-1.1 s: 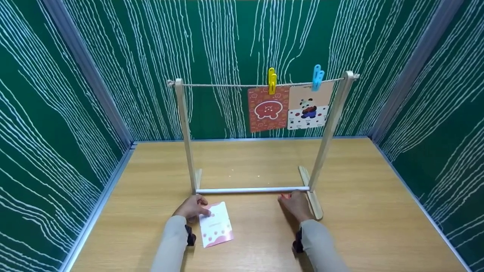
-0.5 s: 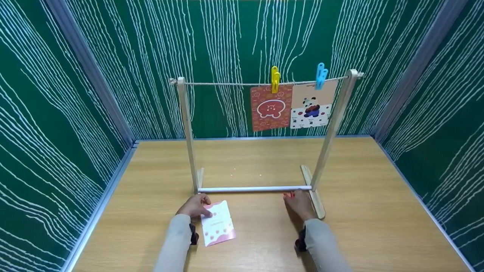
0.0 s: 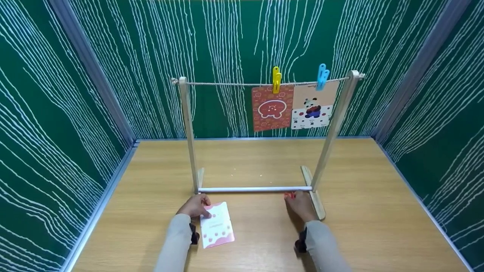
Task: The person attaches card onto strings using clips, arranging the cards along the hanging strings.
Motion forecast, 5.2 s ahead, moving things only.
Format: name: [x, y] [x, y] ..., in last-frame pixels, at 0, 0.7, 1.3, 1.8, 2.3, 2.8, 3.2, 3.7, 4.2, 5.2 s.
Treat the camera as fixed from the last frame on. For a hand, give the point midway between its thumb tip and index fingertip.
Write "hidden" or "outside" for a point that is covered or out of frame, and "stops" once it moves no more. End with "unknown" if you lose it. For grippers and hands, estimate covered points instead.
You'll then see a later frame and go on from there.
white and pink card: [217, 225] [217, 226] [219, 224] [213, 222] [215, 210] [216, 199] [220, 187] [222, 172] [224, 153] [228, 124]
red clothespin: [290, 196] [290, 195] [291, 196] [289, 196] [283, 196] [276, 188] [270, 179] [261, 168] [256, 149] [246, 105]
left hand: [219, 210] [218, 211] [219, 211] [216, 204] [215, 191] [217, 180] [220, 170] [222, 154] [222, 137] [225, 105]
right hand: [299, 197] [299, 197] [299, 195] [297, 195] [291, 191] [284, 186] [278, 178] [270, 166] [267, 144] [258, 102]

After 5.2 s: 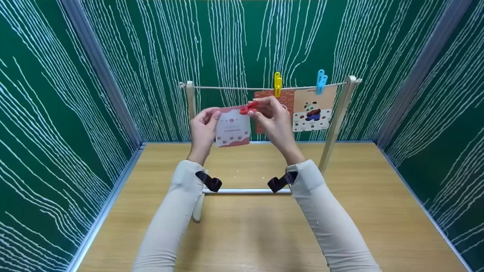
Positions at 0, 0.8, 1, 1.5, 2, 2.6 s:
white and pink card: [232, 126] [233, 115] stops
red clothespin: [249, 108] [248, 89] [247, 86] [241, 86] [236, 89] [233, 91]
left hand: [229, 108] [229, 95] stops
right hand: [261, 105] [261, 86] [260, 82] [251, 80] [244, 81] [240, 81]

